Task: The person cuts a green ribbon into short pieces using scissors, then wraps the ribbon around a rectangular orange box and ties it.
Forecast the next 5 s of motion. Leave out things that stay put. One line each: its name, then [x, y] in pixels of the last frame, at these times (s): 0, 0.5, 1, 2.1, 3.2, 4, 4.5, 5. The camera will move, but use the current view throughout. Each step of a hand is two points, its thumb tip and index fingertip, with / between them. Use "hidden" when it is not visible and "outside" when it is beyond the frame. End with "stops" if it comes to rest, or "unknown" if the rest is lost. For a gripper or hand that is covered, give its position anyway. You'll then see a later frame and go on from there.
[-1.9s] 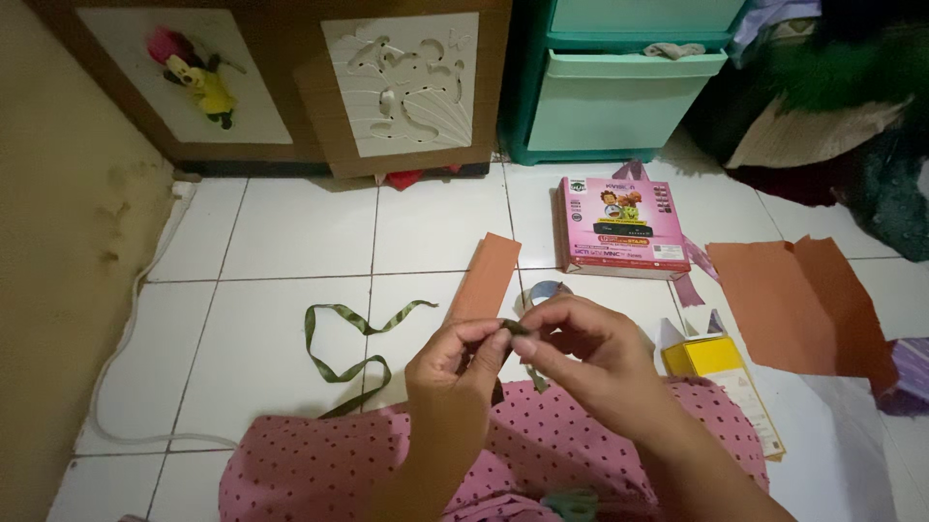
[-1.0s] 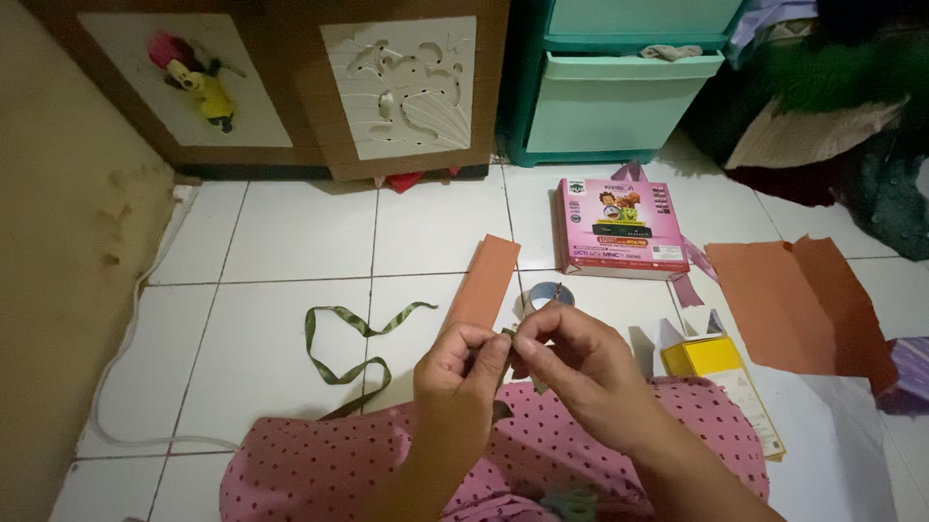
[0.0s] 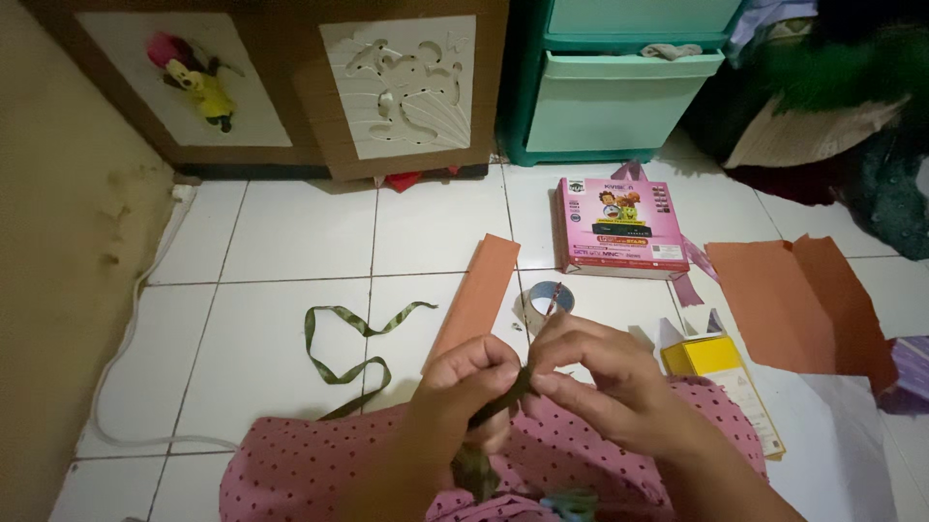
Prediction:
green ribbon: [501, 402] [527, 379] [521, 365] [539, 349] [478, 316] [480, 318] [522, 334] [520, 340]
blue-handled scissors: [570, 505] [570, 505] [570, 505] [570, 505] hidden [610, 460] [559, 382] [555, 379]
left hand: [506, 366]/[511, 377] [517, 380]/[512, 391] [525, 376]/[513, 370] [545, 361]/[539, 354] [471, 324]/[477, 333] [476, 325]/[482, 329] [514, 342]/[516, 341] [516, 351]/[518, 348]
right hand: [538, 386]/[538, 385] [556, 364]/[547, 354] [541, 369]/[538, 367] [554, 350]/[559, 349] [519, 485]/[514, 464] [618, 474]/[590, 451] [529, 447]/[555, 365] [523, 432]/[562, 367]

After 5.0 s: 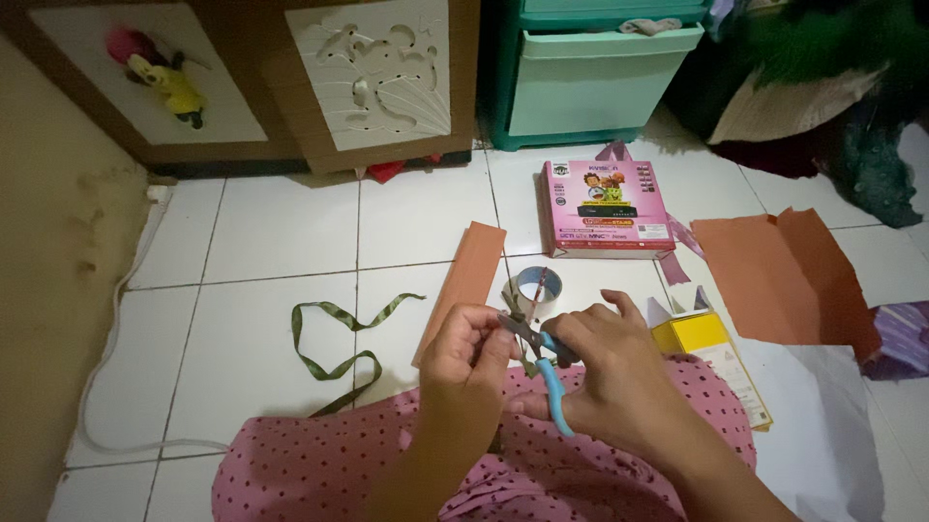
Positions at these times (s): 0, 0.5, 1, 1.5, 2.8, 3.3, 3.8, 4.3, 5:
green ribbon: [508, 320] [516, 326] [531, 316] [551, 319] [546, 437] [556, 440] [517, 399] [472, 357] [489, 346]
blue-handled scissors: [544, 357] [550, 358] [561, 355] [572, 356] [584, 349] [644, 307] [581, 322] stops
left hand: [504, 332]/[506, 328] [512, 336]/[515, 333] [523, 332]/[523, 333] [539, 335]/[541, 338] [555, 341]/[550, 337] [528, 353]/[516, 310] [498, 322]/[513, 304] [348, 293]/[345, 280] [434, 307]/[421, 307]
right hand: [515, 410]/[550, 344] [522, 417]/[559, 358] [535, 408]/[575, 359] [548, 413]/[584, 358] [629, 360]/[599, 328] [631, 332]/[653, 314] [556, 341]/[553, 308] [561, 301]/[547, 309] [510, 315]/[509, 308]

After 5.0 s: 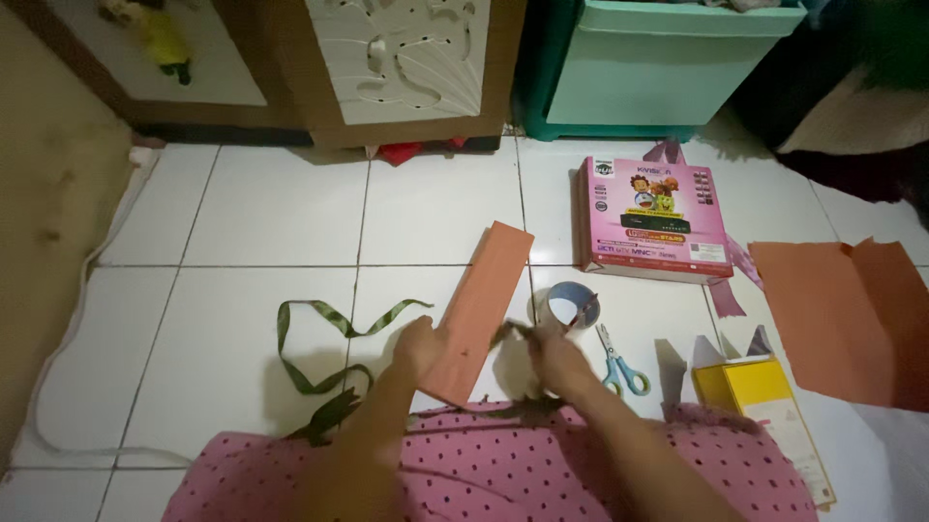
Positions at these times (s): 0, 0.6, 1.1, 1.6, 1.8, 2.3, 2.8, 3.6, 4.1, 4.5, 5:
green ribbon: [511, 410] [511, 412] [484, 391] [446, 396] [446, 396] [446, 396] [446, 396] [446, 396] [446, 396] [446, 396] [467, 300]
green ribbon: [311, 360] [311, 360] [311, 360] [311, 360] [311, 360] [311, 360] [260, 415] [202, 429] stops
long orange box: [476, 312] [476, 260] [391, 276] [378, 277] [403, 262] [511, 206] [570, 211] [555, 226] [542, 232] [599, 215] [591, 222]
roll of tape: [569, 307] [569, 307] [569, 307] [583, 306] [596, 316] stops
red pencil: [578, 315] [578, 315] [578, 315] [600, 307] [598, 321] stops
left hand: [445, 325]/[430, 321] [463, 312]/[438, 299] [376, 305]/[386, 303] [379, 315]/[384, 306] [409, 305]/[416, 293] [406, 341]/[395, 294] [272, 400]/[264, 364] [496, 351]/[490, 339] [482, 356]/[481, 330] [451, 346]/[434, 336] [501, 342]/[483, 340]
right hand: [532, 344]/[531, 333] [505, 342]/[503, 331] [479, 281]/[470, 274] [541, 322]/[541, 311] [519, 315]/[519, 300] [513, 293]/[527, 265] [548, 272]/[528, 265] [526, 294]/[511, 282] [521, 298]/[510, 282] [574, 273]/[565, 266] [580, 272]/[568, 262]

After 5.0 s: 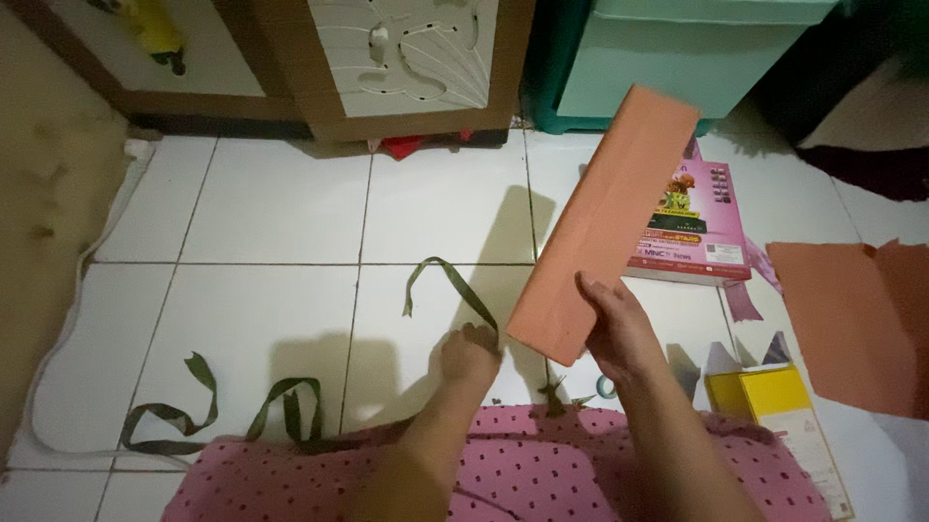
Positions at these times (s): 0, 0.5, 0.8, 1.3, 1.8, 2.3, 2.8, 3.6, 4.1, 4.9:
green ribbon: [473, 302] [436, 336] [438, 363] [415, 429] [331, 467] [344, 322] [455, 365] [438, 345] [477, 345] [389, 326]
long orange box: [604, 223] [530, 259] [511, 288] [590, 271] [463, 362] [618, 153] [409, 358] [417, 348] [417, 348] [440, 325]
left hand: [504, 344]/[485, 341] [437, 282]/[439, 272] [421, 278]/[417, 265] [401, 273]/[400, 262] [431, 320]/[417, 312] [341, 262]/[328, 259] [316, 317]/[314, 307] [344, 336]/[375, 330] [415, 296]/[431, 298] [347, 274]/[364, 279]
right hand: [591, 276]/[578, 265] [551, 309]/[524, 303] [555, 341]/[518, 325] [618, 306]/[583, 291] [535, 341]/[485, 318] [573, 265]/[584, 233] [452, 367]/[471, 348] [483, 313]/[481, 306] [510, 319]/[512, 308] [437, 322]/[484, 298]

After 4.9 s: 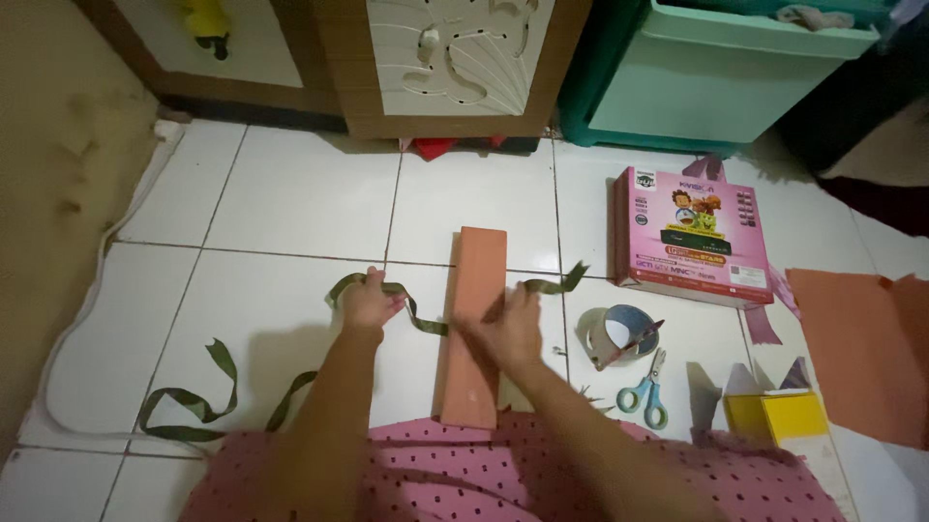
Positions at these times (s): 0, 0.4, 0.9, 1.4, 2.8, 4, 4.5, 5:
green ribbon: [436, 328] [431, 319] [444, 327] [442, 333] [511, 261] [503, 267] [507, 233] [464, 279]
left hand: [371, 269]/[386, 274] [338, 261]/[352, 264] [340, 266]/[343, 269] [319, 273]/[322, 270] [501, 252]/[486, 250] [514, 240]/[500, 237] [524, 232]/[513, 229] [480, 304]/[478, 302]
right hand: [461, 323]/[508, 302] [446, 352]/[511, 299] [556, 297]/[564, 290] [608, 268]/[605, 257] [521, 269]/[580, 194] [511, 292]/[510, 285] [487, 305]/[471, 287] [482, 275]/[486, 270]

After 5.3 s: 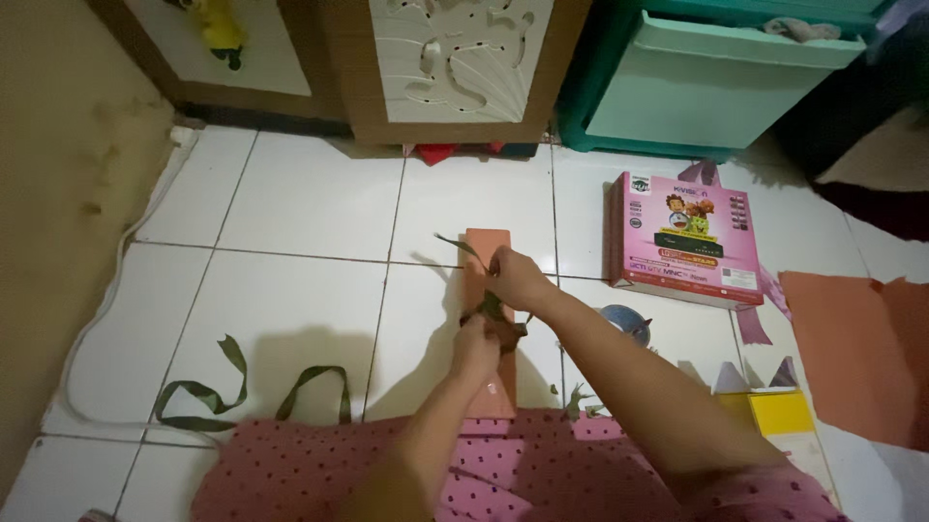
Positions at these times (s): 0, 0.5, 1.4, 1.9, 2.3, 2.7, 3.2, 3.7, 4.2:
left hand: [493, 330]/[489, 324] [489, 326]/[485, 327] [426, 349]/[410, 381] [472, 327]/[457, 310] [469, 324]/[456, 311] [470, 320]/[462, 307] [478, 335]/[455, 301] [474, 339]/[464, 319] [470, 345]/[464, 312]
right hand: [487, 281]/[496, 273] [481, 310]/[489, 305] [518, 285]/[515, 280] [501, 310]/[506, 299] [511, 315]/[512, 309] [509, 328]/[512, 309] [507, 310]/[507, 306] [502, 305]/[510, 298] [505, 313]/[514, 314]

